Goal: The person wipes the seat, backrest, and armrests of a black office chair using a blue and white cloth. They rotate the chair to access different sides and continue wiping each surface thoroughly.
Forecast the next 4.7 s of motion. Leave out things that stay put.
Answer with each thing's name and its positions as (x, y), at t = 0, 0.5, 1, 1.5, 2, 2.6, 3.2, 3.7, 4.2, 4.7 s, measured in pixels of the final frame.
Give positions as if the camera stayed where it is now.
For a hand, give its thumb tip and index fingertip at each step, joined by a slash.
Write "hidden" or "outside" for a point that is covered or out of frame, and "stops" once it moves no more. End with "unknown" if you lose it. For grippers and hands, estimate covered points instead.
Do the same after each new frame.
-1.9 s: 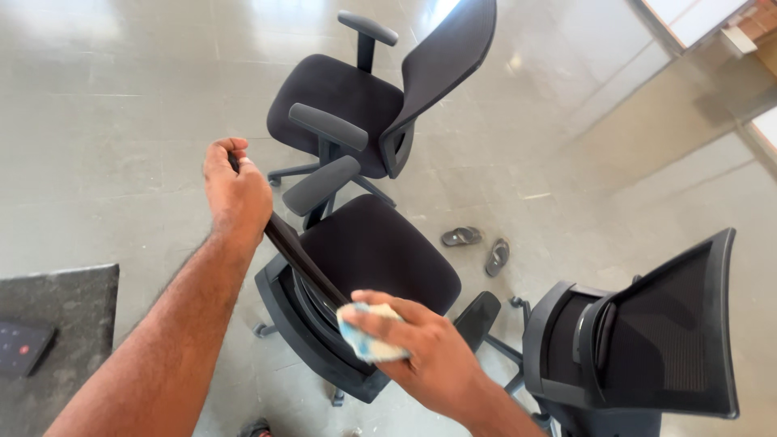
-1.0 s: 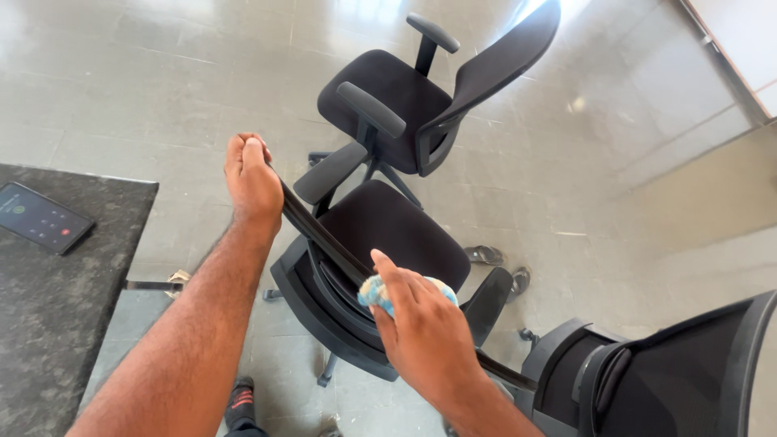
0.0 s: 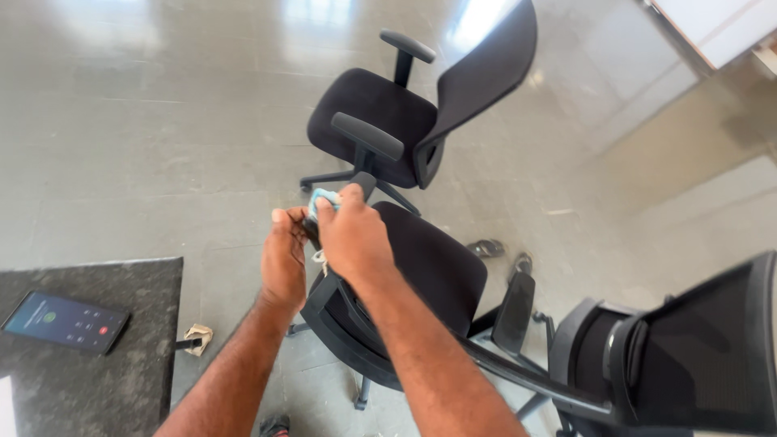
black office chair: (419, 291) (406, 275) (439, 278) (428, 289) (439, 288) (416, 247) (419, 234) (416, 238) (423, 261) (435, 279)
blue and white cloth: (323, 206) (509, 321) (485, 351) (433, 350) (393, 271) (386, 279) (382, 204) (386, 286) (394, 309) (406, 343)
left hand: (281, 213)/(315, 213) (319, 212)/(332, 216) (405, 270)/(348, 235) (380, 228)/(345, 201) (372, 207)/(348, 186) (372, 179)/(355, 157) (372, 191)/(355, 166) (375, 192)/(357, 167) (375, 190)/(363, 164) (371, 208)/(349, 182)
right hand: (318, 200)/(338, 202) (537, 324)/(543, 304) (479, 349)/(479, 329) (438, 347)/(411, 343) (388, 274)/(369, 263) (385, 286)/(377, 275) (371, 193)/(359, 194) (378, 280)/(372, 279) (395, 312)/(379, 308) (396, 373)/(411, 329)

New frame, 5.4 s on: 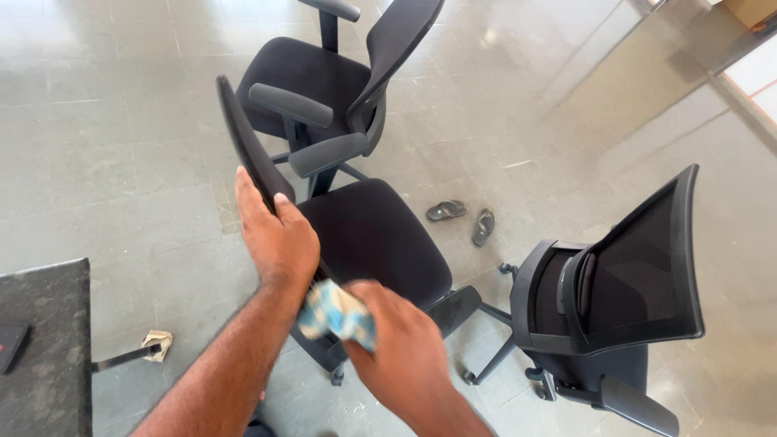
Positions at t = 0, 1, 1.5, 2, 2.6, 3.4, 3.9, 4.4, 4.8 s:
black office chair: (352, 249) (330, 222) (333, 196) (325, 216) (336, 230) (352, 246) (360, 237) (351, 235) (330, 214)
blue and white cloth: (336, 314) (377, 298) (234, 158) (333, 252) (406, 301) (392, 292) (366, 280) (339, 268) (368, 268)
left hand: (278, 195)/(239, 167) (221, 139)/(233, 133) (213, 140)/(229, 137) (217, 132)/(229, 131) (211, 110)/(218, 115) (306, 226)/(258, 210) (297, 214)/(258, 196) (286, 202)/(262, 192) (307, 208)/(271, 192)
right hand: (344, 335)/(348, 291) (368, 319)/(377, 280) (211, 167)/(258, 180) (326, 264)/(342, 267) (406, 306)/(408, 318) (389, 300)/(395, 311) (354, 291)/(357, 284) (326, 281)/(331, 265) (354, 282)/(361, 269)

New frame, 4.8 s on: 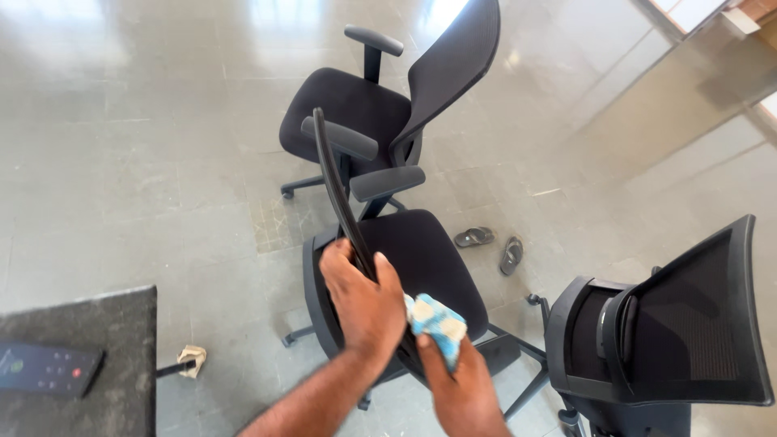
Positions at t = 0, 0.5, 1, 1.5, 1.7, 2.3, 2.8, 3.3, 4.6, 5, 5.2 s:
black office chair: (401, 267) (401, 259) (408, 252) (417, 260) (419, 265) (418, 263) (418, 242) (409, 230) (418, 224) (416, 260) (426, 263)
blue and white cloth: (436, 323) (499, 323) (473, 309) (465, 305) (458, 307) (427, 315) (384, 236) (390, 255) (346, 172) (443, 339) (556, 259)
left hand: (380, 261)/(345, 243) (394, 308)/(392, 296) (393, 261)/(405, 266) (395, 273)/(404, 262) (372, 255)/(387, 242) (350, 183)/(320, 157) (336, 192)/(317, 170) (354, 186)/(323, 155) (354, 190)/(316, 158) (351, 165)/(323, 144) (379, 189)/(330, 159)
right hand: (425, 339)/(426, 322) (488, 332)/(489, 325) (467, 322)/(465, 306) (460, 318)/(452, 303) (453, 323)/(444, 300) (439, 316)/(431, 291) (383, 234)/(365, 227) (384, 261)/(369, 268) (356, 198)/(339, 206) (453, 309)/(448, 305) (596, 262)/(593, 249)

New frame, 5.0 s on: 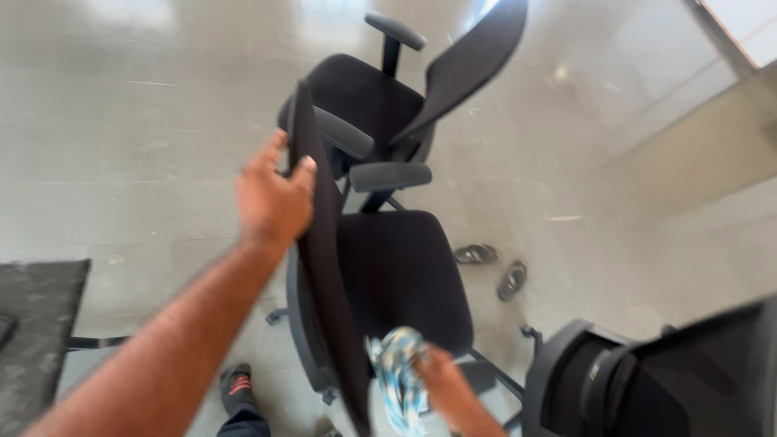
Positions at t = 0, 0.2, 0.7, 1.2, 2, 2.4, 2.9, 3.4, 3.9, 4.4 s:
black office chair: (370, 285) (379, 292) (355, 246) (372, 269) (368, 271) (366, 273) (358, 278) (356, 272) (360, 271) (372, 275)
blue and white cloth: (398, 376) (546, 308) (377, 274) (554, 233) (428, 408) (352, 368) (330, 380) (311, 345) (377, 385) (357, 355)
left hand: (307, 163)/(280, 133) (334, 196)/(283, 152) (294, 227)/(274, 181) (292, 183)/(291, 140) (333, 414)/(324, 355) (317, 376)/(310, 334) (300, 353)/(297, 323) (294, 345)/(288, 337) (267, 308)/(251, 303) (303, 175)/(285, 153)
right hand: (415, 344)/(413, 336) (592, 322)/(592, 303) (396, 311)/(389, 285) (576, 266)/(594, 248) (431, 386)/(416, 367) (363, 396)/(350, 364) (332, 400)/(322, 348) (304, 341)/(319, 334) (371, 384)/(380, 355) (403, 327)/(373, 320)

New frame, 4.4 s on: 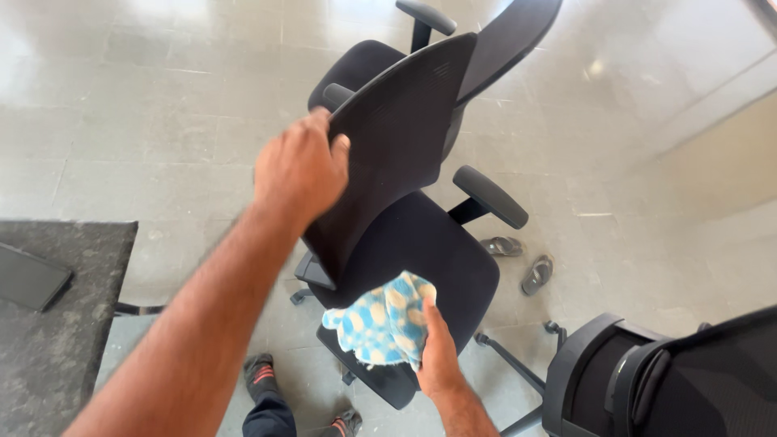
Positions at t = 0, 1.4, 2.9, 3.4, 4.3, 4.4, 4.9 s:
black office chair: (401, 243) (369, 244) (404, 257) (385, 213) (407, 255) (386, 235) (392, 255)
blue and white cloth: (382, 323) (367, 75) (359, 270) (366, 138) (392, 325) (420, 306) (403, 321)
left hand: (337, 136)/(320, 116) (325, 199)/(323, 175) (331, 224)/(323, 193) (336, 234)/(315, 191) (356, 265)/(334, 221) (364, 279)/(338, 234) (308, 184)/(277, 156)
right hand: (429, 297)/(399, 292) (358, 67)/(374, 61) (351, 268)/(342, 260) (353, 137)/(350, 135) (397, 303)/(378, 294) (437, 294)/(409, 281) (428, 326)/(430, 301)

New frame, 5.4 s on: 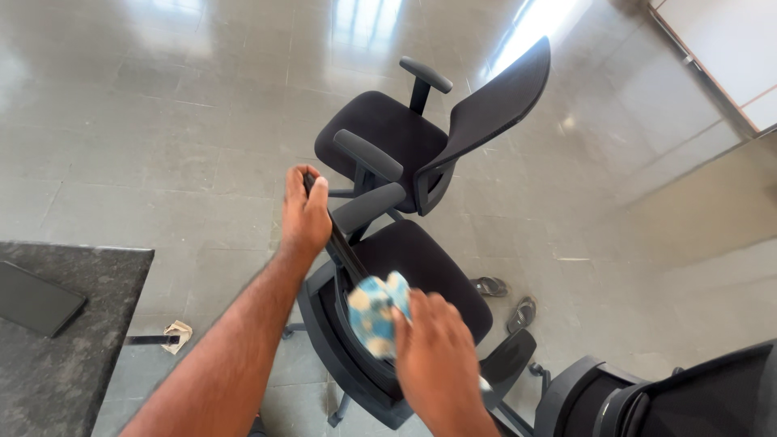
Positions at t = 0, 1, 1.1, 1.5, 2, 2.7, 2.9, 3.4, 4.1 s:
black office chair: (401, 267) (382, 264) (382, 266) (371, 280) (355, 290) (336, 313) (336, 302) (331, 302) (374, 287)
blue and white cloth: (378, 312) (347, 294) (347, 295) (372, 303) (398, 303) (340, 265) (364, 289) (358, 285) (395, 321)
left hand: (319, 180)/(318, 176) (301, 199)/(314, 222) (300, 202)/(313, 224) (308, 223)/(316, 244) (326, 238)/(320, 260) (329, 234)/(328, 256) (332, 237)/(328, 259) (331, 238)/(327, 259) (329, 219)/(335, 239)
right hand: (396, 313)/(409, 297) (354, 311)/(376, 281) (353, 307)/(377, 283) (384, 295)/(391, 304) (397, 295)/(407, 299) (323, 282)/(366, 259) (350, 304)/(391, 285) (340, 297)/(385, 273) (413, 363)/(420, 316)

